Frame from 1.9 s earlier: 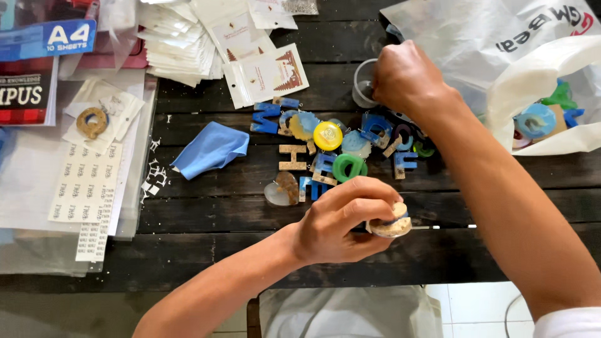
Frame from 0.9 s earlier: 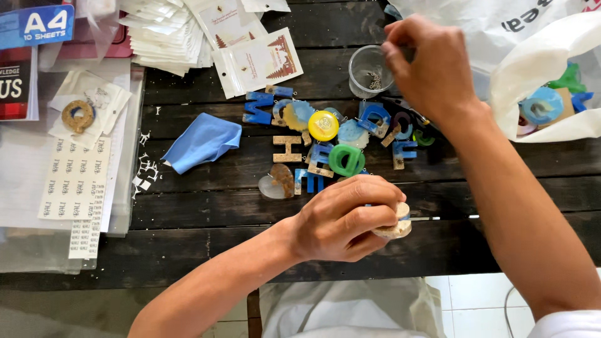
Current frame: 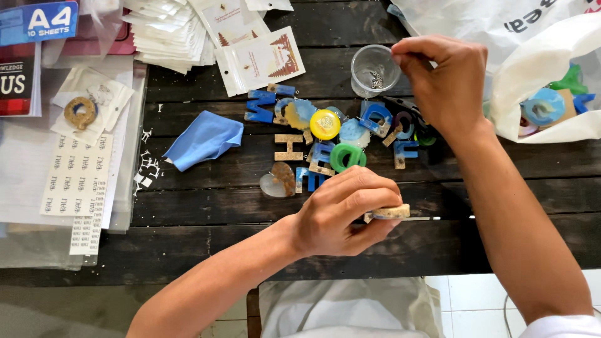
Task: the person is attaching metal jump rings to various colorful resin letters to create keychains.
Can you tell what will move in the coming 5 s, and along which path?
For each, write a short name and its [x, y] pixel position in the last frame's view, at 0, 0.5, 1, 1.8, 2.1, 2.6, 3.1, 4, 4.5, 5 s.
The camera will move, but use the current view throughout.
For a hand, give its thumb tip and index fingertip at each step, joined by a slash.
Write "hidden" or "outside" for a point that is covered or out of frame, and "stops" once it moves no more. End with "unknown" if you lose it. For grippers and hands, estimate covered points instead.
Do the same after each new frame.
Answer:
gold and blue resin letter S: [388, 212] [375, 164] [376, 168] [380, 176] [379, 176] [380, 179] [379, 178] [371, 177] [374, 183] [370, 179]
tiny metal eye ring: hidden [418, 92] [393, 164] [397, 172] [399, 173] [396, 175] [393, 177] [384, 174] stops
left hand: [398, 215]/[398, 202] [383, 174]/[393, 155] [384, 171]/[379, 165] [372, 174]/[383, 169] [370, 176]/[381, 169] [371, 182]/[379, 173] [369, 184]/[375, 174] [362, 179]/[366, 174] [365, 183]/[363, 180] [362, 181]/[362, 178]
right hand: [396, 55]/[392, 52] [416, 89]/[422, 85] [397, 159]/[400, 151] [400, 174]/[415, 163] [403, 175]/[424, 168] [400, 177]/[419, 170] [396, 178]/[411, 173] [385, 178]/[386, 172] [387, 181]/[399, 187] [383, 188]/[387, 178]

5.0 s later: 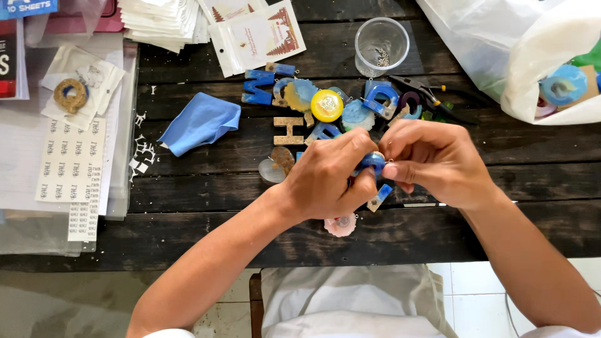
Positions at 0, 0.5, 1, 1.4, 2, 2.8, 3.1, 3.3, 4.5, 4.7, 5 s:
gold and blue resin letter S: [373, 162] [371, 161] [366, 136] [367, 139] [365, 136] [359, 132] [357, 132] [359, 135] [360, 133] [356, 132] [359, 138]
tiny metal eye ring: [388, 161] [384, 159] [383, 142] [381, 143] [379, 143] [373, 141] [378, 139] [381, 140] [376, 141] [377, 137] [379, 143]
left hand: [364, 164]/[364, 161] [364, 162]/[364, 158] [374, 152]/[390, 128] [369, 144]/[377, 126] [369, 142]/[378, 121] [367, 136]/[372, 108] [365, 133]/[370, 107] [367, 138]/[375, 113] [367, 137]/[375, 113] [362, 132]/[372, 108] [366, 140]/[376, 116]
right hand: [387, 172]/[391, 161] [388, 165]/[391, 162] [387, 146]/[392, 151] [385, 146]/[388, 151] [379, 149]/[381, 155] [378, 146]/[379, 145] [383, 141]/[383, 139] [387, 145]/[384, 145] [383, 145]/[378, 147] [379, 139]/[380, 134] [384, 145]/[380, 147]

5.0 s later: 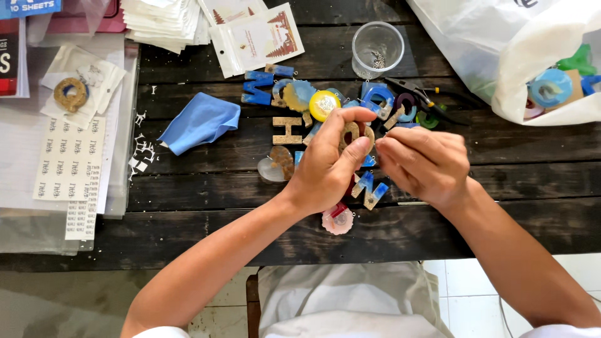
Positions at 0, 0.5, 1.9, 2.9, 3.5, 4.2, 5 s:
gold and blue resin letter S: [357, 137] [352, 133] [351, 126] [361, 134] [356, 131] [344, 121] [333, 112]
left hand: [363, 139]/[373, 116] [360, 134]/[368, 110] [353, 126]/[364, 106] [364, 140]/[377, 116] [356, 133]/[367, 111] [343, 124]/[342, 115] [393, 187]/[391, 183]
right hand: [381, 144]/[376, 146] [376, 139]/[375, 137] [386, 133]/[383, 130] [382, 144]/[376, 145] [379, 141]/[374, 140] unknown

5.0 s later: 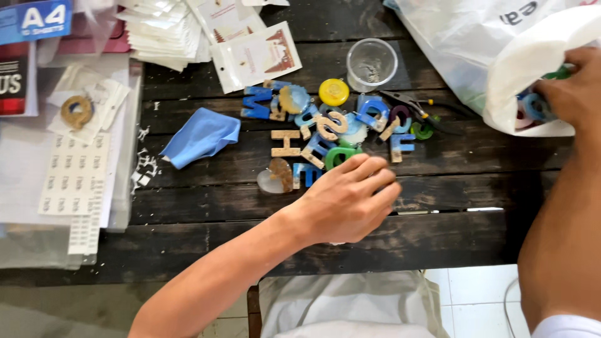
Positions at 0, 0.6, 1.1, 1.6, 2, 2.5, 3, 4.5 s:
blue ring-shaped resin letter: hidden hidden hidden hidden [512, 139] [386, 191] [374, 191] [341, 154]
left hand: [391, 196]/[389, 193] [381, 187]/[380, 184] [375, 190]/[381, 180] [378, 189]/[385, 179] [388, 185]/[396, 170] [385, 194]/[391, 182] [384, 183]/[387, 173] [332, 157]/[355, 156]
right hand: [538, 82]/[549, 69] [572, 75]/[584, 51] unknown

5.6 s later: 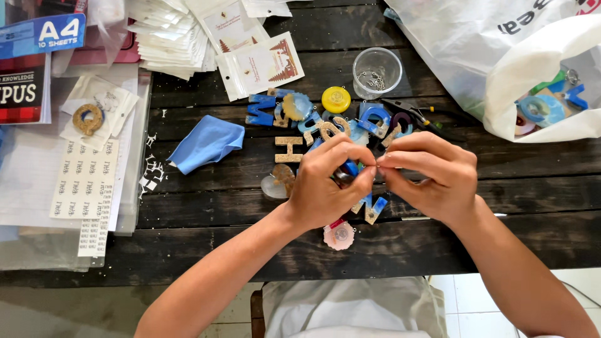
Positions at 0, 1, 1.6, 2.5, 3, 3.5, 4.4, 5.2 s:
blue ring-shaped resin letter: [349, 168] [366, 176] [365, 173] [366, 169] [357, 163] stops
tiny metal eye ring: [377, 165] [377, 178] [375, 177] [376, 166] [378, 162] [378, 157] [376, 162] [375, 165]
left hand: [374, 164]/[376, 159] [368, 187]/[376, 159] [362, 184]/[373, 159] [356, 161]/[377, 149] [354, 166]/[364, 145] [363, 162]/[353, 128] [365, 163]/[356, 135] [362, 167]/[362, 148]
right hand: [375, 162]/[380, 162] [374, 174]/[381, 178] [375, 173]/[378, 176] [381, 167]/[382, 168] [378, 160]/[381, 161] [381, 158]/[382, 158] [371, 168]/[378, 159] [374, 167]/[373, 162]

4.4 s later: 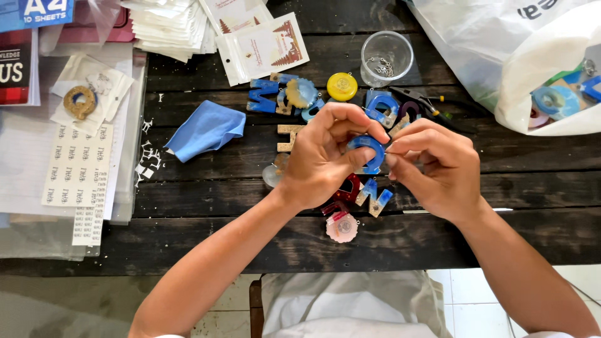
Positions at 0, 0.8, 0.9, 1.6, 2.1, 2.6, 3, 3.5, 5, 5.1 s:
left hand: [376, 153]/[368, 123] [374, 157]/[375, 137] [377, 158]/[385, 144] [375, 156]/[370, 131] [374, 151]/[362, 120] [369, 146]/[359, 115] [372, 147]/[362, 116] [371, 151]/[366, 122] stops
right hand: [382, 158]/[390, 149] [385, 158]/[384, 152] [391, 157]/[387, 165] [389, 154]/[385, 159] [379, 150]/[383, 147] [377, 147]/[382, 141] [385, 148]/[379, 163] [389, 150]/[386, 152] [392, 159]/[386, 163] [395, 159]/[387, 164]

